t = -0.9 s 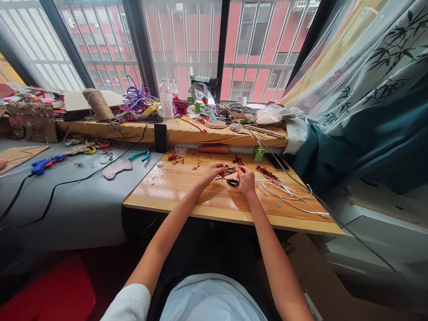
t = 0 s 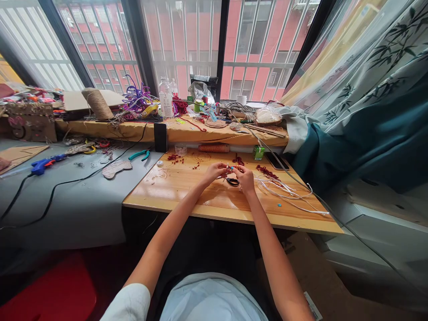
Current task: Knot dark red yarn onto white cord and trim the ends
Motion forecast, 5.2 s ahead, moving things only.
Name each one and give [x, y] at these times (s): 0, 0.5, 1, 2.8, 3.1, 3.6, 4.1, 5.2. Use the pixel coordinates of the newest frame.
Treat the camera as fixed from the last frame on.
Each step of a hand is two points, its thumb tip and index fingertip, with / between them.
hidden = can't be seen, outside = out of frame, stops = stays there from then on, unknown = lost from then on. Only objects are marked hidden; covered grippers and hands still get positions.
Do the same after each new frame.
white cord piece with dark red yarn: [227, 169] [227, 170] [226, 170] [224, 165] [217, 161] [216, 156] [212, 156] [219, 156]
gold tweezers: [233, 169] [233, 170] [233, 171] hidden [227, 183] [221, 185] stops
left hand: [232, 170]/[229, 170] [231, 170]/[229, 170] [231, 169]/[229, 170] [227, 164]/[228, 165] [221, 159]/[222, 156] [218, 157]/[220, 159] [215, 157]/[217, 157] [222, 159]/[224, 158]

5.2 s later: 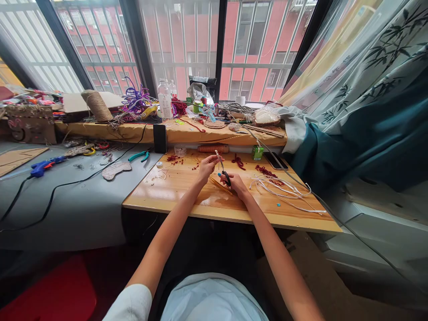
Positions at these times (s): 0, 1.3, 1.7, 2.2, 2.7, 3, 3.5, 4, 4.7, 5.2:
black-handled scissors: [225, 175] [227, 174] [230, 171] [232, 170] [232, 170] [233, 169] [230, 171] stops
white cord piece with dark red yarn: [218, 157] [221, 159] [218, 158] [215, 160] [218, 165] [219, 166] [220, 161] stops
right hand: [220, 174]/[222, 182] [222, 173]/[225, 182] [226, 168]/[225, 180] [226, 172]/[232, 177] [227, 172]/[234, 174] [228, 172]/[235, 174] [227, 175]/[233, 174] [231, 176]/[234, 175] stops

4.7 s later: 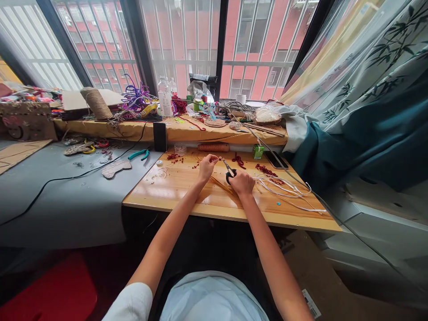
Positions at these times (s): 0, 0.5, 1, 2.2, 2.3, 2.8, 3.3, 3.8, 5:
black-handled scissors: [229, 170] [229, 172] [229, 171] [229, 170] [229, 170] [229, 170] [237, 175] [249, 172] [249, 172]
gold tweezers: [221, 184] [221, 184] [221, 184] [221, 184] [221, 184] [221, 184] [221, 184] [221, 184] [222, 172]
right hand: [231, 175]/[234, 176] [231, 176]/[234, 176] [230, 175]/[234, 177] [230, 174]/[234, 175] [231, 175]/[234, 176] [232, 175]/[234, 176] [240, 175]/[247, 167] [223, 176]/[223, 178] [224, 174]/[223, 172]

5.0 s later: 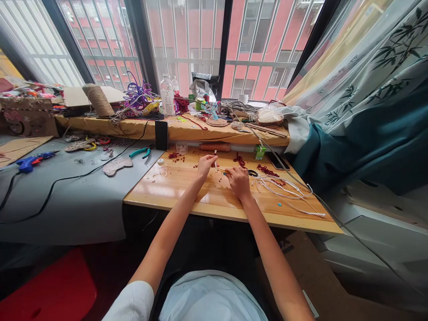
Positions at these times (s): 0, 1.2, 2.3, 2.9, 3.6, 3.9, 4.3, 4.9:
white cord piece with dark red yarn: [215, 160] [217, 161] [215, 165] [217, 167] [219, 167] [220, 167] [221, 168] [223, 168]
left hand: [218, 156]/[217, 160] [220, 158]/[219, 161] [218, 161]/[215, 169] [221, 164]/[220, 167] [222, 168]/[223, 166] [224, 167]/[225, 167] stops

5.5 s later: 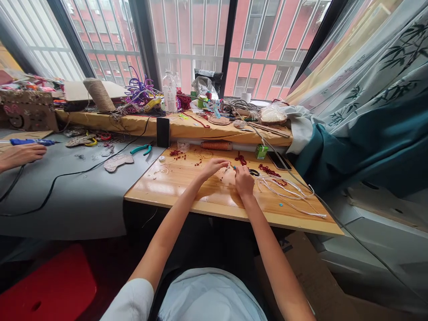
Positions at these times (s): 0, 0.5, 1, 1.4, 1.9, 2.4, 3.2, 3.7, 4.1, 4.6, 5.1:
left hand: [229, 163]/[231, 166] [232, 169]/[232, 175] [230, 167]/[231, 170] [228, 164]/[228, 168] [228, 170]/[230, 174] [227, 167]/[229, 170] [229, 164]/[228, 169] [227, 157]/[229, 160] [232, 167]/[230, 160] [227, 162]/[228, 163] [227, 164]/[226, 170]

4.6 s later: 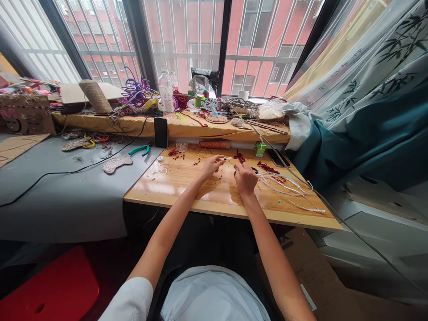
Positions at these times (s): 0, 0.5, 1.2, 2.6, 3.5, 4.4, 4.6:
white cord piece with dark red yarn: [225, 159] [227, 161] [227, 160] [222, 161] [220, 170] stops
gold tweezers: [233, 165] [232, 164] [232, 164] [228, 166] [226, 171] stops
left hand: [225, 160]/[226, 161] [225, 162]/[224, 169] [226, 160]/[226, 167] [224, 160]/[224, 160] [225, 164]/[225, 170] stops
right hand: [237, 168]/[235, 165] [236, 169]/[235, 166] [234, 168]/[234, 170] [233, 169]/[232, 172] [228, 171]/[228, 173] stops

